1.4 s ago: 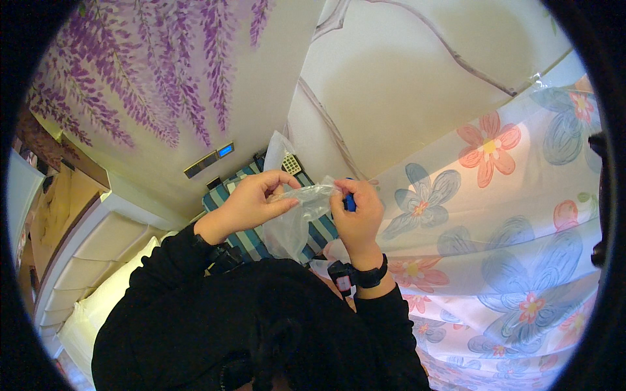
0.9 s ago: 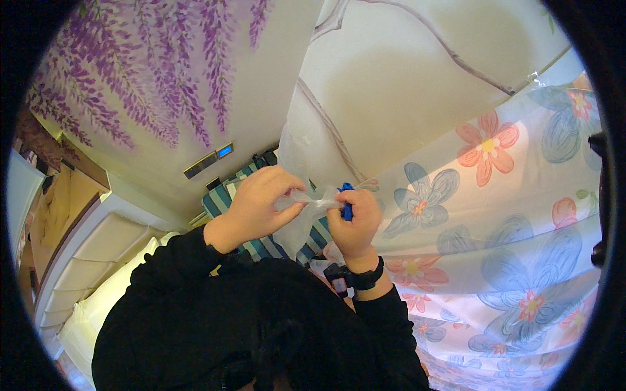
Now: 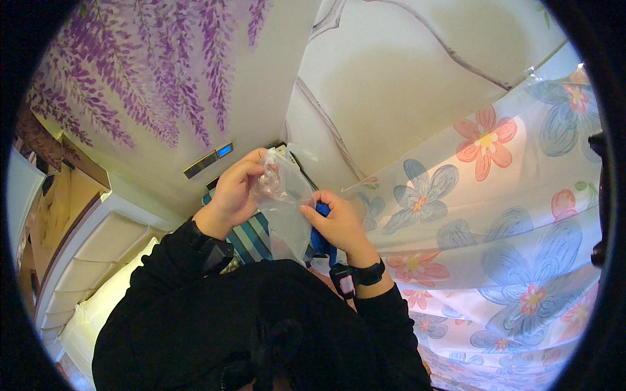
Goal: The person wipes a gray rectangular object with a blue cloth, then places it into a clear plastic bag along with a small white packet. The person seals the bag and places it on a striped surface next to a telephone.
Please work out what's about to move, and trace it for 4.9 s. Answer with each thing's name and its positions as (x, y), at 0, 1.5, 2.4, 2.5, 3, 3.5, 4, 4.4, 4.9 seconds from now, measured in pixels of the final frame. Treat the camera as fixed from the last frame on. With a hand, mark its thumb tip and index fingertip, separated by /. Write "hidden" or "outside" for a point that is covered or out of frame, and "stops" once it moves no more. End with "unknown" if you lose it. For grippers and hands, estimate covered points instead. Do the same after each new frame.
clear plastic bag: (286, 203) (295, 204) (300, 210) (300, 208) (300, 212) (291, 223) (288, 223) (287, 229) (299, 221)
blue cloth: (321, 235) (327, 220) (342, 209) (344, 209) (340, 209) (330, 202) (327, 202) (333, 210) (347, 194)
left hand: (259, 163)/(273, 162) (259, 166)/(258, 164) (254, 163)/(266, 161) (254, 161)/(268, 164) (266, 170)/(270, 170) (289, 181)/(289, 181) (287, 195)/(292, 188) (281, 200)/(294, 191) (296, 198)/(295, 183)
right hand: (304, 209)/(310, 200) (316, 212)/(322, 214) (330, 202)/(336, 201) (331, 202)/(336, 200) (324, 202)/(331, 195) (310, 198)/(314, 193) (309, 199)/(315, 198) (315, 205)/(320, 199) (328, 194)/(333, 191)

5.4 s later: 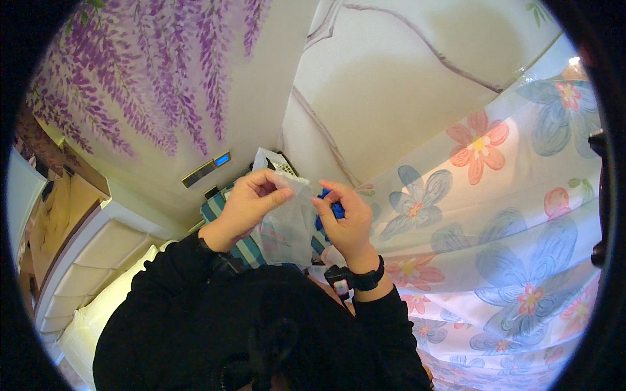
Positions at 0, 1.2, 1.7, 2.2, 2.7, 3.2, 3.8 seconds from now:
clear plastic bag: (287, 223) (265, 204) (268, 213) (275, 221) (279, 226) (280, 233) (284, 231)
blue cloth: (331, 210) (304, 227) (310, 223) (307, 221) (310, 224) (310, 227) (315, 216)
left hand: (290, 195)/(287, 189) (253, 163)/(249, 137) (264, 178)/(261, 152) (280, 191)/(279, 185) (284, 196)/(280, 194) (286, 199)/(287, 193) (289, 210)/(285, 197)
right hand: (311, 205)/(319, 192) (292, 220)/(294, 212) (293, 217)/(298, 201) (291, 207)/(300, 201) (296, 203)/(304, 199) (296, 215)/(307, 216) (303, 207)/(302, 198)

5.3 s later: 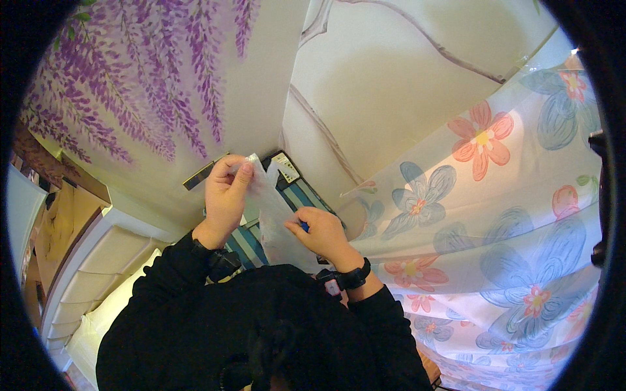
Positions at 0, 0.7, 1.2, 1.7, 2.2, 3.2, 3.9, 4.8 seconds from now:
clear plastic bag: (275, 220) (264, 215) (277, 220) (268, 235) (290, 231) (261, 241) (261, 240) (276, 245)
blue cloth: (304, 227) (332, 261) (321, 229) (322, 245) (365, 229) (296, 239) (298, 231) (314, 254)
left hand: (247, 166)/(251, 165) (205, 149)/(209, 146) (244, 167)/(247, 165) (231, 169)/(226, 163) (259, 184)/(255, 164) (269, 217)/(262, 212) (273, 202)/(277, 202) (285, 238)/(290, 233)
right hand: (288, 226)/(296, 224) (317, 244)/(321, 239) (305, 228)/(309, 211) (318, 228)/(319, 224) (371, 199)/(388, 188) (286, 213)/(293, 211) (289, 214)/(288, 195) (302, 223)/(310, 221)

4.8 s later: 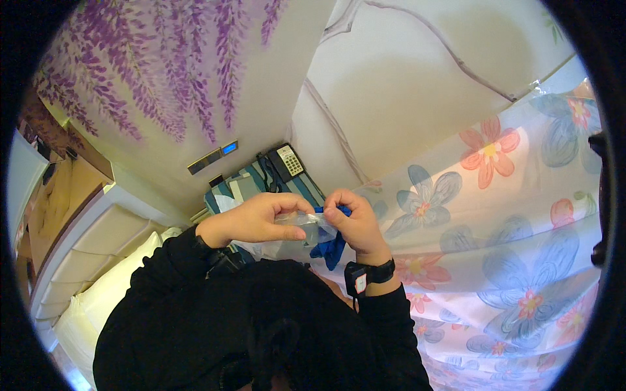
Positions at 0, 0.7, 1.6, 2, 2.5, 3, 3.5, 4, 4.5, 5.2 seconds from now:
clear plastic bag: (293, 233) (287, 235) (299, 179) (307, 189) (306, 188) (302, 198) (303, 197) (312, 205) (305, 211) (297, 212)
blue cloth: (331, 244) (326, 249) (322, 224) (324, 225) (321, 226) (317, 229) (316, 222) (328, 230) (319, 229) (308, 239)
left hand: (304, 226)/(308, 222) (299, 193)/(300, 216) (309, 212)/(302, 206) (291, 190)/(295, 183) (300, 195)/(300, 195) (298, 193)/(301, 180) (297, 194)/(298, 179) (308, 217)/(308, 193) (312, 202)/(307, 194) (304, 188)/(301, 185)
right hand: (322, 213)/(328, 211) (309, 209)/(302, 197) (313, 202)/(319, 166) (320, 199)/(327, 167) (315, 200)/(320, 175) (309, 200)/(313, 202) (321, 194)/(321, 196) (352, 181)/(351, 181) (332, 189)/(333, 187) (308, 203)/(301, 204)

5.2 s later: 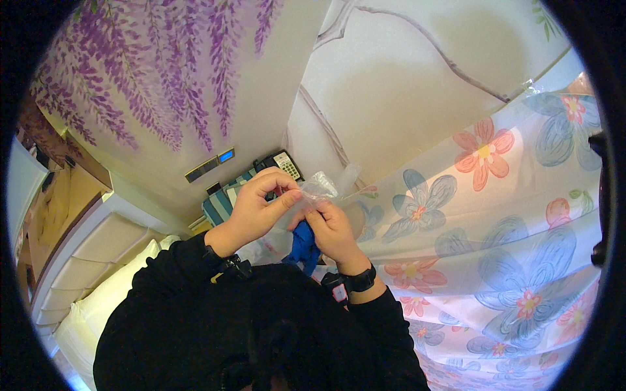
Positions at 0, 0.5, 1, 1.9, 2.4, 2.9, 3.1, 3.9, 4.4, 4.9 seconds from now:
clear plastic bag: (291, 220) (291, 213) (294, 215) (299, 211) (305, 204) (311, 207) (315, 208) (318, 213) (328, 203) (327, 199)
blue cloth: (303, 245) (298, 233) (307, 231) (314, 232) (320, 234) (333, 233) (338, 230) (355, 228) (343, 231) (337, 230)
left hand: (298, 196)/(294, 193) (299, 197)/(293, 191) (303, 206)/(298, 194) (297, 204)/(294, 192) (293, 195)/(286, 191) (299, 221)/(296, 211) (297, 218)/(295, 208) (295, 230)/(289, 208) (314, 217)/(316, 200) (317, 211)/(312, 204)
right hand: (302, 210)/(295, 212) (292, 206)/(291, 198) (308, 203)/(308, 197) (334, 195)/(325, 195) (350, 207)/(329, 185) (362, 193)/(354, 187) (377, 190)/(369, 186) (398, 189)/(394, 178) (372, 194)/(380, 174) (336, 207)/(370, 169)

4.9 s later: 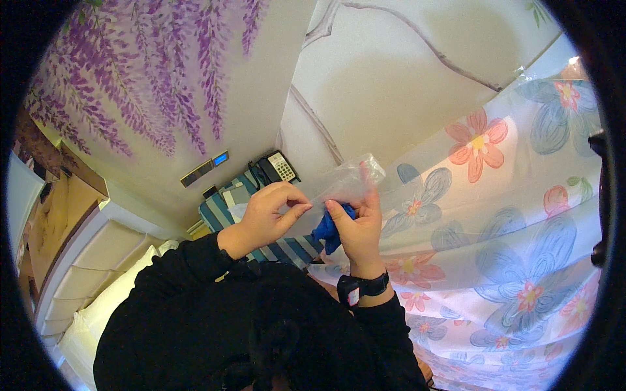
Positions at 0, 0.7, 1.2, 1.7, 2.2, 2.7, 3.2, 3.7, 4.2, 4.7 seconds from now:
clear plastic bag: (318, 197) (313, 205) (309, 204) (309, 199) (308, 202) (309, 204) (311, 208) (311, 206) (308, 207) (309, 217)
blue cloth: (330, 228) (327, 230) (322, 231) (318, 233) (313, 237) (312, 245) (331, 238) (335, 235) (342, 230) (320, 239)
left hand: (309, 209)/(303, 203) (303, 211)/(297, 207) (299, 206)/(296, 202) (292, 196)/(291, 195) (292, 199)/(288, 196) (293, 202)/(289, 197) (292, 221)/(286, 206) (282, 211)/(264, 208) (271, 201)/(258, 194) (312, 203)/(313, 195)
right hand: (327, 204)/(360, 165) (321, 207)/(330, 178) (311, 214)/(313, 210) (314, 211)/(314, 210) (306, 213)/(301, 209) (305, 224)/(300, 217) (333, 211)/(328, 206) (350, 202)/(345, 201) (347, 203)/(344, 200) (318, 222)/(310, 214)

